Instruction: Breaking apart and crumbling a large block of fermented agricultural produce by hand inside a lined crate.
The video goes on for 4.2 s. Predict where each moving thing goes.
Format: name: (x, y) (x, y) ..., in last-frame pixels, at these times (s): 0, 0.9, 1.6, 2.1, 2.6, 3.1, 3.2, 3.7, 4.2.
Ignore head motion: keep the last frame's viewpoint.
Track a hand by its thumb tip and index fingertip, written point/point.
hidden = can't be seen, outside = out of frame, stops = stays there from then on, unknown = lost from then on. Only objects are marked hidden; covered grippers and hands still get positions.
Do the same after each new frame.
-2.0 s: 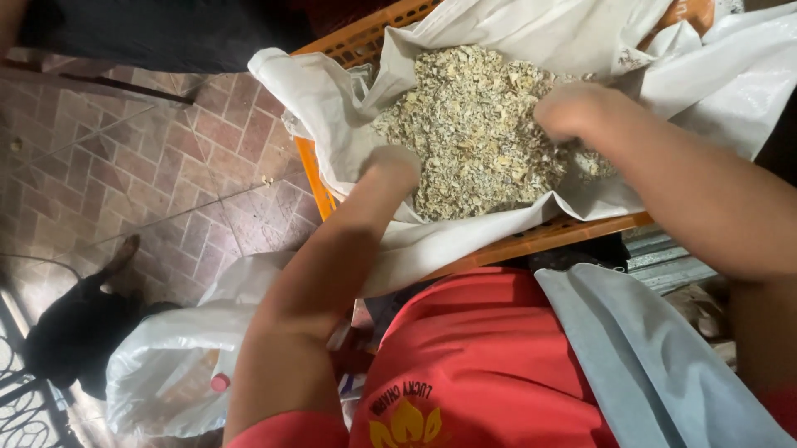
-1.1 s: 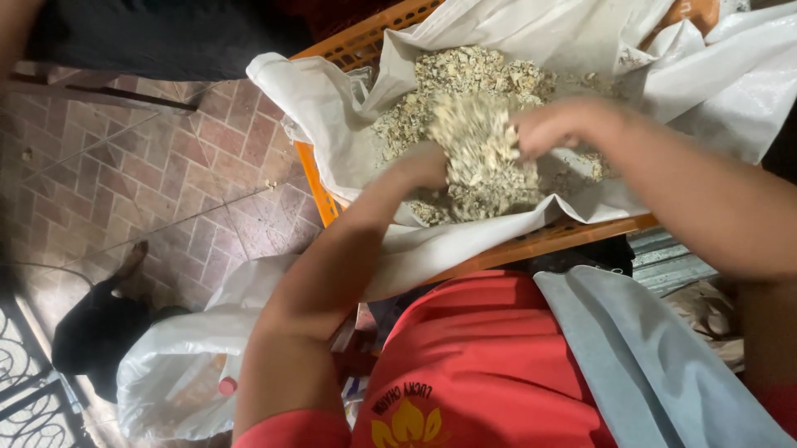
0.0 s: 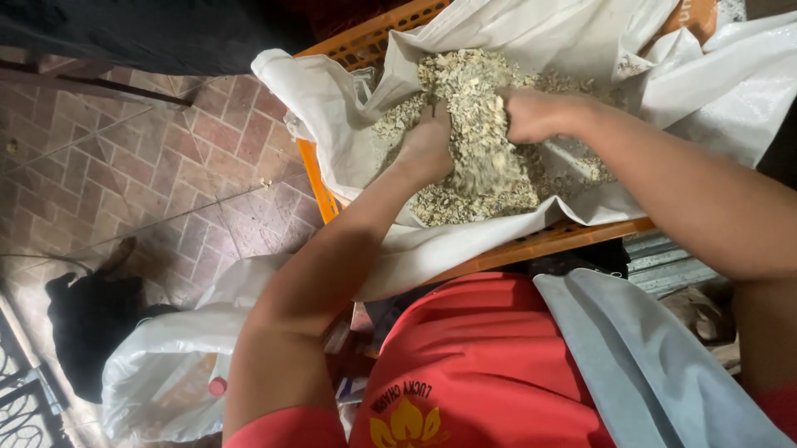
left hand: (434, 157)/(443, 105) (441, 146)/(435, 128) (437, 130)/(444, 75) (455, 175)/(444, 83) (449, 118)/(443, 109) (445, 113)/(444, 85) (446, 112)/(424, 77) (386, 155)/(387, 136) (422, 167)/(427, 168)
right hand: (527, 140)/(490, 88) (534, 119)/(514, 99) (516, 101)/(509, 104) (518, 156)/(463, 114) (476, 111)/(480, 86) (486, 99)/(469, 77) (483, 103)/(478, 74) (583, 85)/(561, 82) (527, 136)/(522, 133)

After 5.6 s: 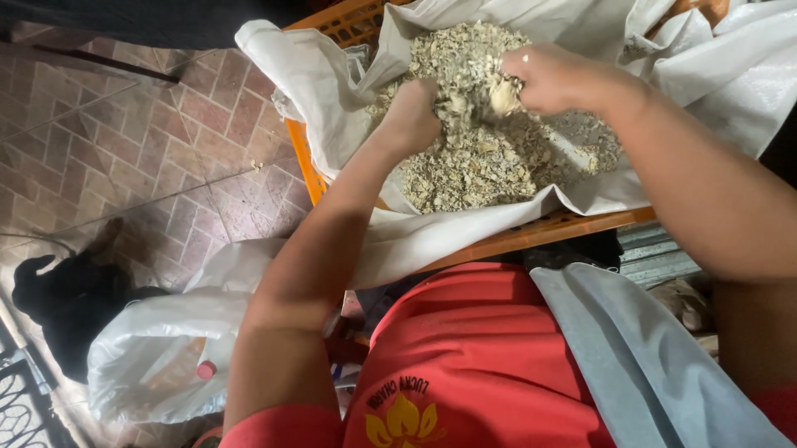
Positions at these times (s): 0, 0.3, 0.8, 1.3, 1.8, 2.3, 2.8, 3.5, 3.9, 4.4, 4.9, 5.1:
pale crumbly fermented produce: (476, 122) (478, 122) (474, 129) (474, 126) (456, 138) (468, 158) (465, 137) (473, 135) stops
white woven sack liner: (548, 32) (548, 32) (548, 32) (548, 32) (483, 50) (452, 75) (507, 43) (525, 42) stops
left hand: (416, 125)/(440, 106) (413, 89)/(427, 78) (424, 152)/(452, 154) (402, 59)/(395, 42) (365, 59)/(387, 41) (404, 109)/(412, 117) (361, 60)/(366, 30) (408, 140)/(395, 89) (411, 142)/(407, 93) (437, 133)/(441, 69) (467, 91)/(436, 66) (466, 91)/(443, 63)
right hand: (539, 99)/(529, 97) (525, 41)/(497, 38) (525, 105)/(471, 112) (507, 51)/(485, 46) (453, 98)/(425, 106) (454, 132)/(448, 136) (493, 129)/(445, 143) (473, 93)/(449, 79) (473, 68)/(461, 55) (467, 93)/(484, 38) (501, 88)/(477, 32) (467, 74)/(491, 89)

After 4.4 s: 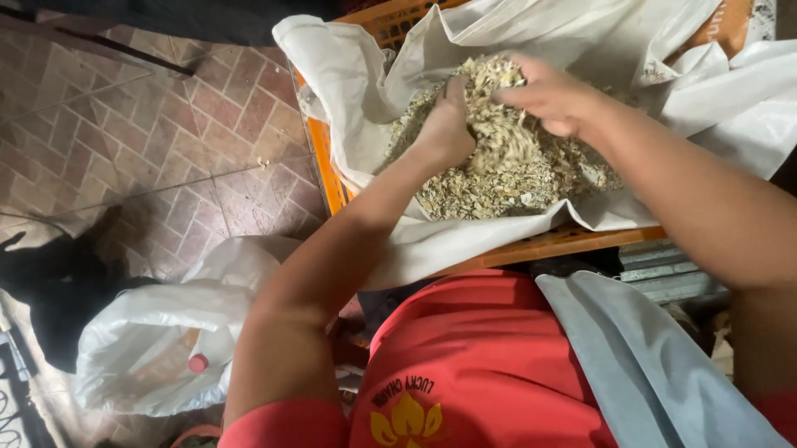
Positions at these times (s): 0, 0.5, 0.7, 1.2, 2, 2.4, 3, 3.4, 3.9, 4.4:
left hand: (454, 141)/(462, 80) (489, 102)/(459, 77) (488, 102)/(465, 74) (474, 95)/(454, 71) (460, 90)/(441, 66) (401, 142)/(411, 112) (458, 165)/(452, 121) (450, 151)/(449, 131) (437, 140)/(444, 134) (416, 135)/(434, 76)
right hand: (489, 104)/(507, 53) (522, 101)/(502, 46) (490, 86)/(512, 101) (516, 95)/(501, 84) (511, 77)/(527, 91) (592, 105)/(571, 100) (530, 155)/(546, 166) (511, 142)/(492, 131) (521, 127)/(526, 94) (589, 78)/(541, 59)

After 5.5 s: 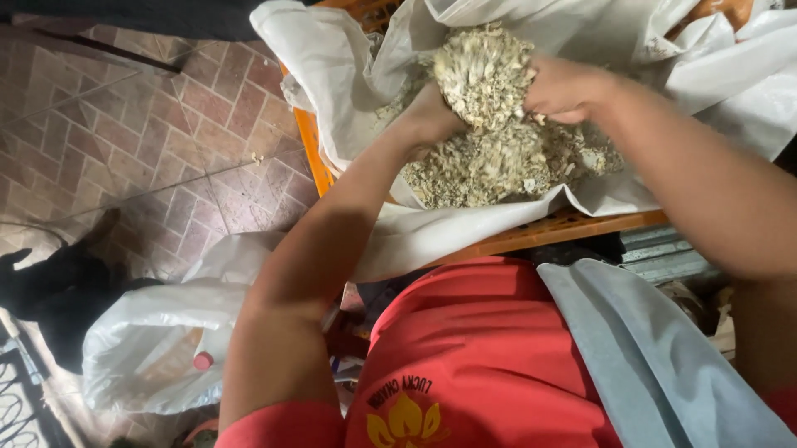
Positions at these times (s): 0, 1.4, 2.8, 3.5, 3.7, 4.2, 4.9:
left hand: (458, 141)/(463, 127) (416, 135)/(475, 74) (443, 213)/(438, 210) (476, 181)/(473, 190) (477, 136)/(445, 135) (479, 164)/(468, 51) (439, 117)/(461, 56)
right hand: (531, 112)/(527, 63) (551, 40)/(550, 51) (556, 194)/(570, 188) (560, 140)/(530, 92) (559, 97)/(544, 48) (492, 154)/(493, 36) (526, 105)/(508, 48)

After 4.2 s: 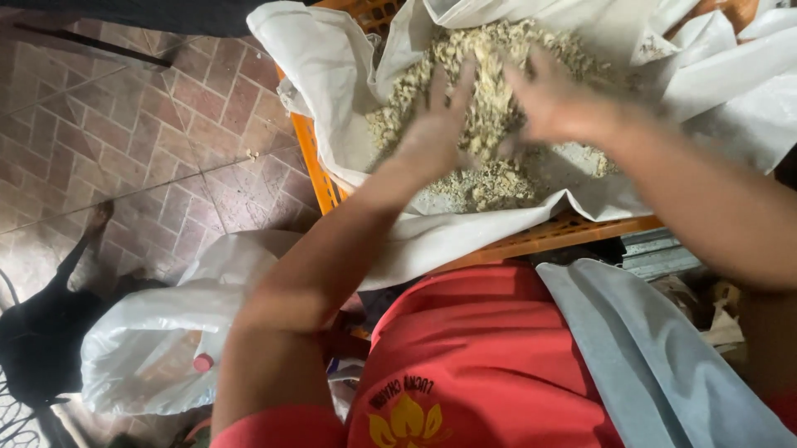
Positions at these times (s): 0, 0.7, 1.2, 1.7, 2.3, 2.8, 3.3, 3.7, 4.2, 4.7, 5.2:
left hand: (478, 169)/(467, 55) (438, 120)/(460, 58) (458, 114)/(447, 106) (434, 136)/(468, 67) (470, 148)/(468, 48) (482, 147)/(463, 54) (452, 98)/(465, 72) (476, 95)/(457, 98) (444, 89)/(439, 68) (387, 140)/(386, 135) (390, 129)/(385, 131)
right hand: (491, 161)/(493, 40) (526, 110)/(508, 51) (510, 86)/(526, 27) (511, 98)/(490, 47) (496, 90)/(486, 50) (516, 122)/(475, 49) (526, 77)/(491, 42) (483, 64)/(536, 81) (581, 31)/(568, 40) (628, 51)/(596, 47) (578, 80)/(569, 45)

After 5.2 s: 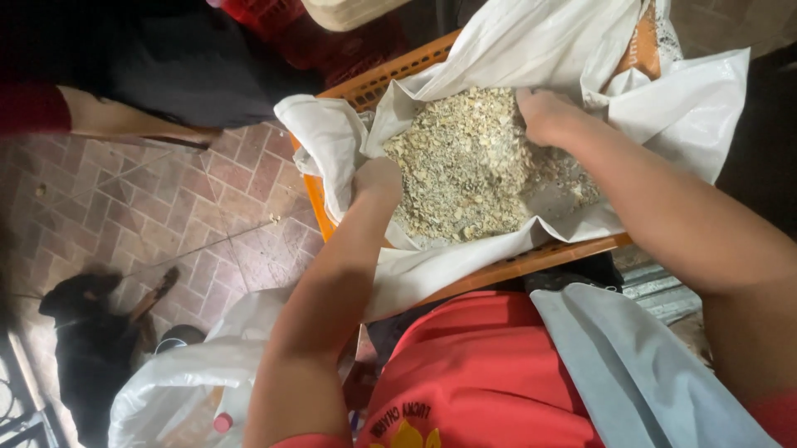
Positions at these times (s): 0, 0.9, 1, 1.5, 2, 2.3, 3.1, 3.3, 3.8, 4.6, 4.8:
left hand: (388, 184)/(385, 186) (434, 194)/(430, 202) (440, 194)/(432, 189) (433, 186)/(425, 154) (419, 173)/(431, 157) (393, 175)/(409, 153) (423, 227)/(418, 223) (434, 246)/(429, 229) (449, 250)/(444, 243) (483, 184)/(463, 173) (472, 172)/(443, 163)
right hand: (534, 130)/(524, 105) (490, 163)/(508, 177) (486, 164)/(510, 171) (513, 144)/(490, 101) (481, 155)/(498, 147) (543, 112)/(515, 129) (517, 236)/(525, 205) (504, 240)/(524, 219) (492, 240)/(507, 226) (497, 193)/(503, 176) (472, 179)/(486, 171)

